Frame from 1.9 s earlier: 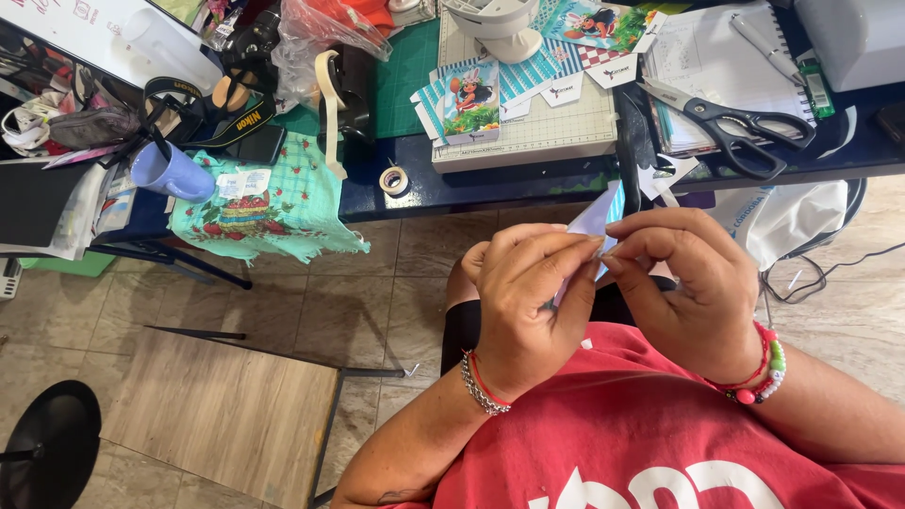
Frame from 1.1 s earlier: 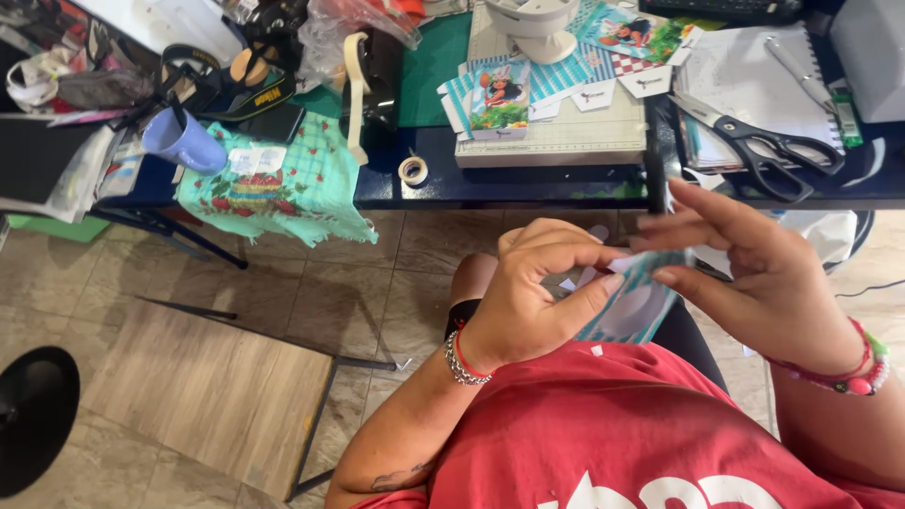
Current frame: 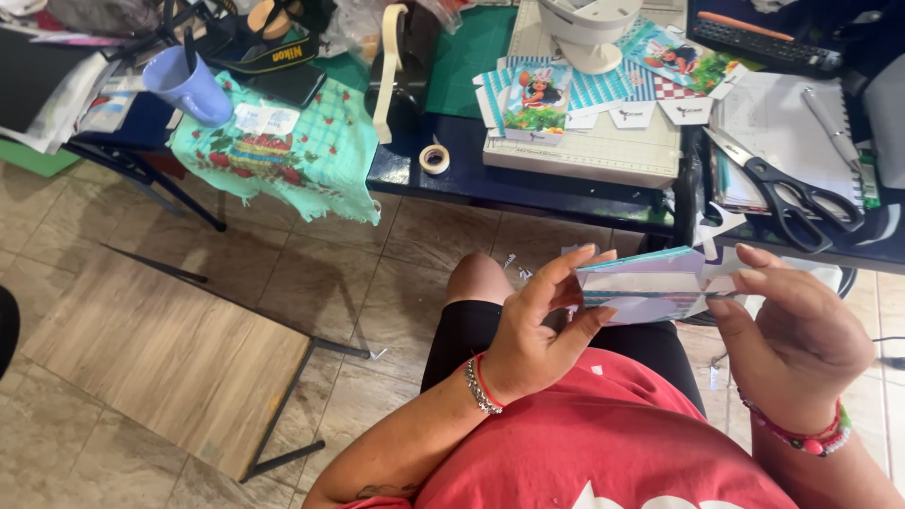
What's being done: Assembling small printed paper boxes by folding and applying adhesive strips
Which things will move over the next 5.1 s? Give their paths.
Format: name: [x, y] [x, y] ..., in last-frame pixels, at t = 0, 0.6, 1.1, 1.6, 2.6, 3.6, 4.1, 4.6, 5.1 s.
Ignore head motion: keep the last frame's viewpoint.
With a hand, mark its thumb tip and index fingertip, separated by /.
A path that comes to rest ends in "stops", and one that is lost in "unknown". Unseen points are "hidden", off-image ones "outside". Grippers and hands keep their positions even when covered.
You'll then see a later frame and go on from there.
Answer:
left hand: [610, 314]/[591, 252] [615, 326]/[592, 257] [611, 325]/[598, 264] [618, 328]/[604, 275] [605, 318]/[591, 280] [592, 330]/[604, 323] [603, 348]/[572, 321] [598, 347]/[578, 319] [587, 334]/[595, 326]
right hand: [715, 300]/[753, 281] [718, 310]/[740, 297] [700, 344]/[705, 311] [701, 344]/[753, 299] [690, 307]/[694, 298] [692, 322]/[687, 305] [690, 320]/[684, 300] [686, 317]/[681, 298] [683, 324]/[683, 299]

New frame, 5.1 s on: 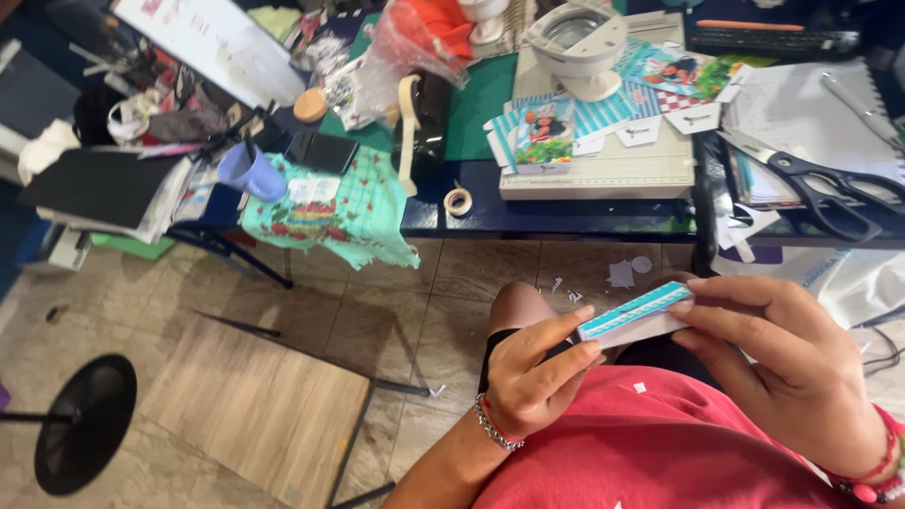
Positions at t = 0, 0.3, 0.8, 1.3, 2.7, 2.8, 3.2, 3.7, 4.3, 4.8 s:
teal patterned paper box: [635, 315] [636, 316] [636, 319] [632, 323] [648, 343] [650, 343] [644, 343] [634, 337] [641, 346] [636, 337]
left hand: [594, 353]/[593, 344] [591, 357]/[590, 345] [588, 359]/[587, 345] [593, 367]/[589, 353] [606, 363]/[596, 344] [606, 363]/[596, 344] [604, 359]/[595, 344] [619, 353]/[626, 335] [625, 370]/[605, 356] [603, 360]/[591, 340]
right hand: [689, 335]/[681, 310] [685, 336]/[714, 297] [689, 343]/[692, 321] [687, 341]/[677, 320] [707, 356]/[709, 332] [708, 353]/[710, 332] [708, 343]/[692, 314] [697, 356]/[677, 329] [682, 372]/[679, 347] [674, 360]/[678, 336]

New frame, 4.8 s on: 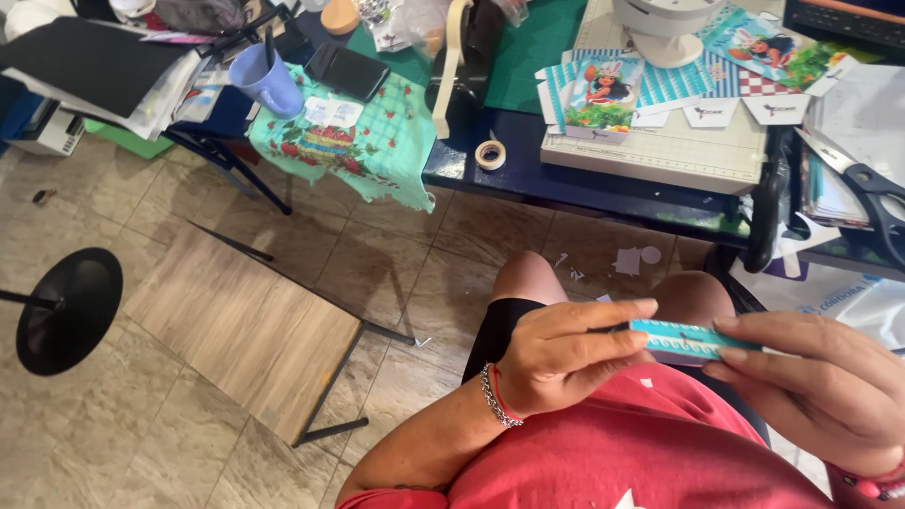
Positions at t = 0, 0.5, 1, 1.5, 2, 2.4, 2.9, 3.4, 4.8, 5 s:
teal patterned paper box: [686, 342] [685, 337] [675, 336] [702, 335] [697, 353] [659, 313] [662, 302] [670, 344] [689, 328] [698, 351]
left hand: [645, 360]/[642, 338] [626, 334]/[630, 323] [636, 344]/[619, 284] [651, 375]/[641, 325] [639, 373]/[630, 350] [618, 304]/[619, 262] [595, 300]/[587, 263] [642, 369]/[666, 320] [648, 382]/[663, 321] [644, 402]/[664, 345]
right hand: [717, 371]/[732, 349] [711, 379]/[745, 322] [721, 358]/[733, 330] [739, 353]/[772, 324] [727, 363]/[747, 345] [703, 327]/[713, 287] [703, 355]/[768, 286] [709, 367]/[722, 330] [711, 358]/[828, 329] [716, 383]/[818, 348]

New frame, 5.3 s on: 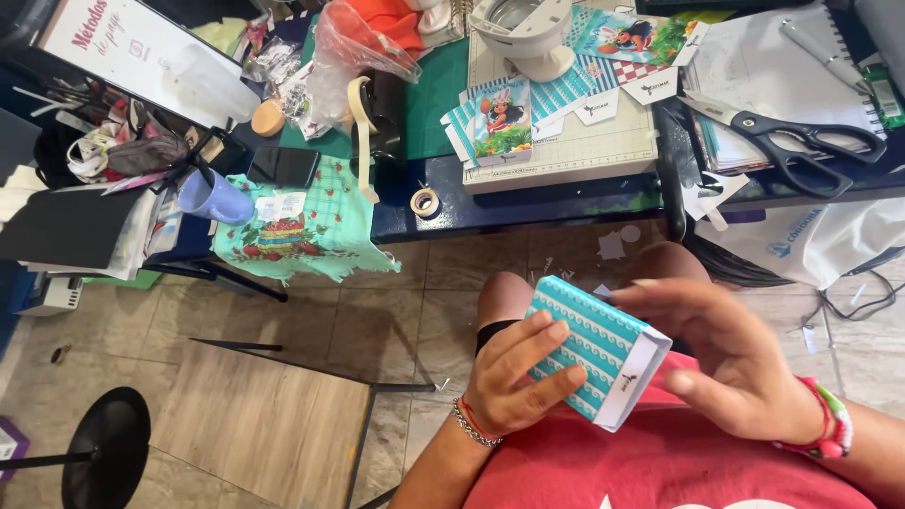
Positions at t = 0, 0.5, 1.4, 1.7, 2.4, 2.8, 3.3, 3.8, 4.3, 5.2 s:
teal patterned paper box: [594, 351] [574, 333] [591, 332] [590, 330] [604, 352] [608, 380] [609, 380] [597, 353] [577, 357] [599, 379]
left hand: [579, 381]/[578, 368] [549, 352]/[497, 317] [548, 353]/[528, 329] [552, 352]/[529, 328] [585, 371]/[580, 321] [585, 386]/[588, 341] [588, 394]/[583, 346] [556, 356]/[557, 326] [540, 344]/[559, 329] [568, 377]/[549, 333]
right hand: [667, 382]/[645, 290] [614, 373]/[602, 320] [653, 327]/[648, 313] [652, 318]/[651, 309] [639, 346]/[634, 328] [627, 354]/[624, 342] [626, 357]/[622, 343] [667, 317]/[637, 286] [654, 349]/[646, 316] [643, 356]/[631, 342]

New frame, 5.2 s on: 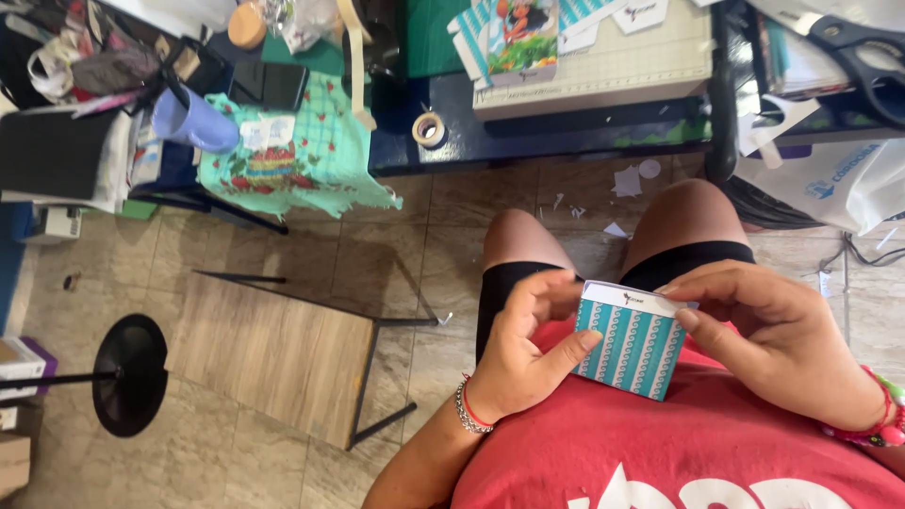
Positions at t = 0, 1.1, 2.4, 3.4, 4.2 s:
teal patterned paper box: [629, 339] [622, 380] [605, 369] [609, 405] [607, 402]
left hand: [594, 336]/[575, 286] [603, 399]/[601, 390] [561, 353]/[568, 337] [559, 392]/[581, 375] [566, 388]/[582, 371]
right hand: [683, 316]/[671, 299] [655, 413]/[659, 397] [664, 378]/[640, 353] [638, 420]/[612, 388] [642, 416]/[611, 386]

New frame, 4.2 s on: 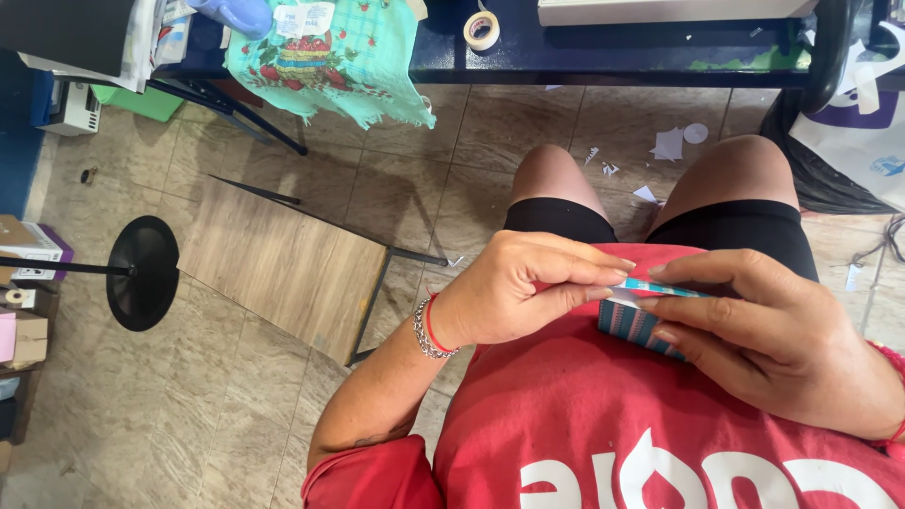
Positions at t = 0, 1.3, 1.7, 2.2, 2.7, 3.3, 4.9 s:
teal patterned paper box: [645, 314] [654, 305] [656, 288] outside outside stops
small roll of adhesive tape: [481, 30] [481, 30] [481, 30] [481, 30] [500, 23] [573, 90] [500, 38]
left hand: [602, 297]/[625, 279] [606, 287]/[617, 255] [607, 281]/[619, 224] [486, 68]/[491, 44] [508, 33]/outside [568, 96]/[572, 113] [520, 130]/[526, 135]
right hand: [677, 334]/[651, 299] [725, 289]/[709, 271] [732, 281]/[712, 249] outside [752, 53]/[730, 29] [635, 40]/[639, 41] [585, 161]/[556, 118]

